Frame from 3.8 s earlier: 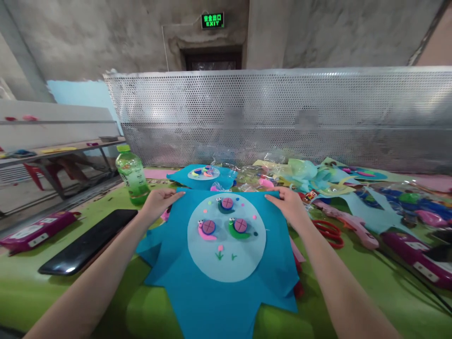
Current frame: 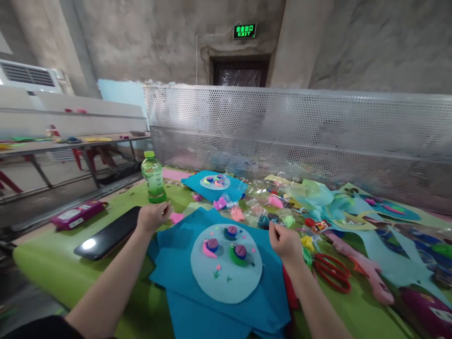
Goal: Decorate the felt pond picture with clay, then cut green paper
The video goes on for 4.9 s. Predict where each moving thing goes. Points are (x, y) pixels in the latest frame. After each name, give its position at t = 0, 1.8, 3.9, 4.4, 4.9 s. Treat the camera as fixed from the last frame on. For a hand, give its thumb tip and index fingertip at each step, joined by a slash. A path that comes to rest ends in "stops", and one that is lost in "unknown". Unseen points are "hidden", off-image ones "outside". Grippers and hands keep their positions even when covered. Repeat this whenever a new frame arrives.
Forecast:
clear bag of pink clay: (176, 218) (239, 229) (249, 225) (246, 226) (247, 229)
right hand: (270, 224)/(272, 241) (237, 236)/(235, 247) (252, 222)/(242, 238) (249, 223)/(244, 240) (245, 227)/(244, 232)

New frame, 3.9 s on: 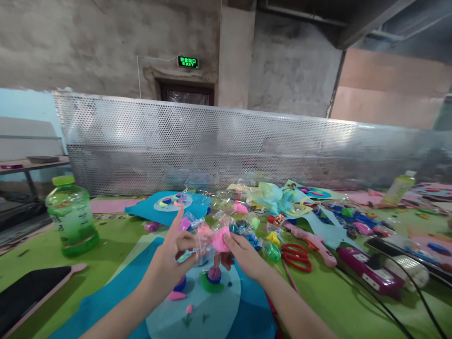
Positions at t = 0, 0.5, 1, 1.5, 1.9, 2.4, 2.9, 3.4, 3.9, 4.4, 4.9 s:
clear bag of pink clay: (220, 240) (217, 243) (218, 245) (219, 247) (221, 244) (217, 251) (221, 243) (222, 243) (225, 236) (221, 241) (238, 224)
right hand: (222, 233)/(214, 257) (219, 236)/(216, 259) (215, 242)/(215, 248) (216, 239)/(220, 251) (216, 236)/(216, 248) (212, 248)/(209, 248) (223, 232)/(219, 243) (216, 241)/(218, 250) (217, 238)/(223, 249) (212, 248)/(216, 249) (230, 221)/(232, 227)

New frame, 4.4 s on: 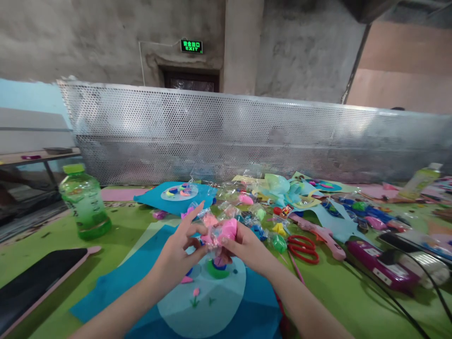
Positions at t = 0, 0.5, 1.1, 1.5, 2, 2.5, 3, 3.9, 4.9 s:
clear bag of pink clay: (227, 231) (244, 215) (235, 222) (166, 228) stops
small piece of pink clay: hidden (181, 199) (198, 219) (187, 219) (199, 232) (209, 229) (206, 235) (209, 230) (209, 236)
left hand: (209, 240)/(210, 234) (183, 204)/(170, 183) (197, 219)/(189, 195) (187, 216)/(189, 201) (202, 223)/(197, 204) unknown
right hand: (218, 237)/(222, 238) (236, 212)/(238, 218) (229, 223)/(234, 226) (193, 234)/(190, 220) (195, 236)/(189, 225) (210, 228)/(205, 228) (202, 240)/(196, 227) (207, 236)/(202, 214) (205, 239)/(193, 226)

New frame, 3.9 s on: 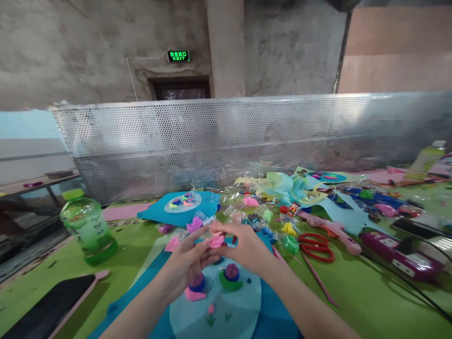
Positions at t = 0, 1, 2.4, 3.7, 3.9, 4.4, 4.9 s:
small piece of pink clay: (217, 241) (218, 248) (215, 238) (216, 241) (219, 244) (220, 240) (225, 237)
right hand: (215, 248)/(208, 226) (213, 252)/(200, 240) (221, 234)/(213, 230) (214, 240)/(209, 228) (222, 232)/(215, 217) (213, 243)/(219, 213) (226, 228)/(231, 203)

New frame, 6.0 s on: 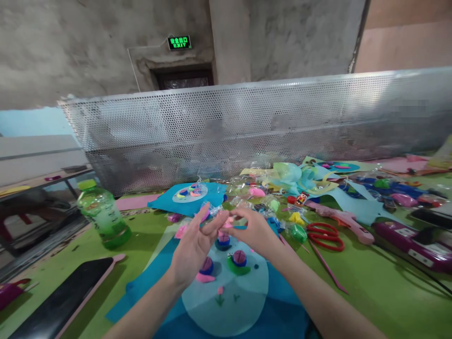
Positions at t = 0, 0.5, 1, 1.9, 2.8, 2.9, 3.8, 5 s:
small piece of pink clay: (227, 226) (226, 224) (226, 225) (225, 223) (227, 230) (227, 233) (226, 237) (208, 214)
left hand: (201, 214)/(208, 203) (222, 227)/(205, 207) (218, 222)/(214, 207) (211, 217)/(210, 208) (226, 232)/(208, 211) (227, 234)/(206, 212) (227, 232)/(199, 208) (213, 216)/(196, 198)
right hand: (223, 228)/(224, 217) (223, 225)/(221, 217) (221, 233)/(221, 213) (226, 227)/(225, 200) (222, 238)/(213, 226) (221, 239)/(213, 227) (221, 244)/(210, 233) (225, 240)/(224, 211)

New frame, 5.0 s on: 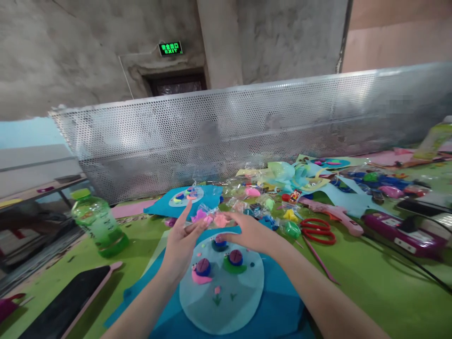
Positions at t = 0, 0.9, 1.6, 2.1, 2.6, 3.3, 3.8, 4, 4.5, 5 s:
small piece of pink clay: (203, 217) (205, 220) (196, 218) (193, 212) (197, 217) (191, 215) (190, 217) (192, 218) (197, 219) (194, 223)
small red clay lump: (286, 198) (286, 198) (286, 198) (286, 198) (286, 198) hidden hidden hidden (258, 185) (233, 217)
left hand: (206, 218)/(190, 202) (209, 220)/(206, 215) (195, 214)/(197, 215) (196, 213)/(197, 215) (198, 213)/(200, 212) (196, 213)/(198, 212) (192, 213)/(200, 218) (189, 211)/(200, 219) (196, 216)/(201, 223) (198, 214)/(206, 221)
right hand: (219, 241)/(218, 213) (225, 242)/(224, 229) (232, 242)/(232, 232) (237, 240)/(239, 236) (237, 238)/(240, 234) (266, 199)/(266, 193) (268, 195)/(270, 191) unknown

